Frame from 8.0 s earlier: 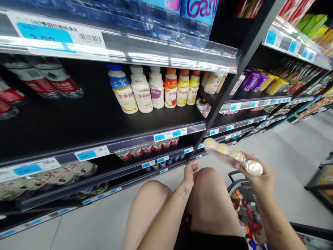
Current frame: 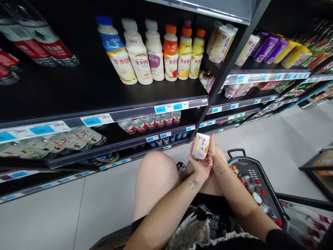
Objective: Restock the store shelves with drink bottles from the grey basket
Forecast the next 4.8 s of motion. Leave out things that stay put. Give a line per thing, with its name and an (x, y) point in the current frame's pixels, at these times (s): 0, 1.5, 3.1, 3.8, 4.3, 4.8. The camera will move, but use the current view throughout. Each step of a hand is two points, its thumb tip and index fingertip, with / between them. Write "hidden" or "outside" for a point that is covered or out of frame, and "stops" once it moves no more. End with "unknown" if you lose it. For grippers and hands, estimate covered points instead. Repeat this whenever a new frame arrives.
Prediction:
white and yellow milk tea cup: (201, 146) (200, 147) (202, 138) (229, 123) (258, 47) (230, 50)
left hand: (193, 150)/(207, 150) (192, 151)/(206, 151) (193, 139)/(201, 143) (197, 145)/(192, 156) (195, 150)/(191, 152) (193, 148)/(192, 145)

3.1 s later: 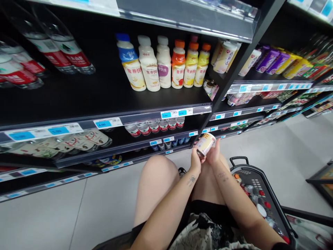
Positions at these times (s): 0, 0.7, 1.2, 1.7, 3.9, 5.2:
white and yellow milk tea cup: (206, 144) (232, 130) (260, 60) (227, 63) stops
white and yellow milk tea cup: hidden hidden hidden hidden (242, 208) (218, 153)
left hand: (197, 144)/(204, 148) (200, 151)/(195, 162) (198, 156)/(194, 158) (196, 154)/(195, 151) (229, 176)/(232, 170) (204, 150)/(212, 154)
right hand: (218, 137)/(200, 139) (236, 126)/(233, 124) (253, 58)/(265, 56) (241, 67)/(242, 65) (244, 203)/(244, 207) (229, 142)/(213, 137)

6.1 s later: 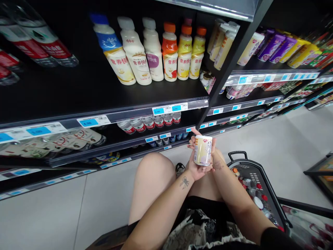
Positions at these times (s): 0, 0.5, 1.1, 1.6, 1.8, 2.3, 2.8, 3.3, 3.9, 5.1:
left hand: (196, 145)/(211, 156) (191, 148)/(207, 153) (192, 150)/(206, 158) (191, 150)/(207, 158) (191, 151)/(207, 157) (191, 151)/(207, 157) (192, 151)/(207, 156) (192, 151)/(208, 157) (191, 151)/(207, 157) (191, 144)/(211, 149)
right hand: (212, 136)/(195, 131) (208, 132)/(194, 136) (201, 131)/(192, 135) (198, 132)/(192, 134) (200, 132)/(193, 136) (205, 132)/(195, 138) (202, 132)/(197, 135) (202, 132)/(197, 133) (204, 131)/(197, 138) unknown

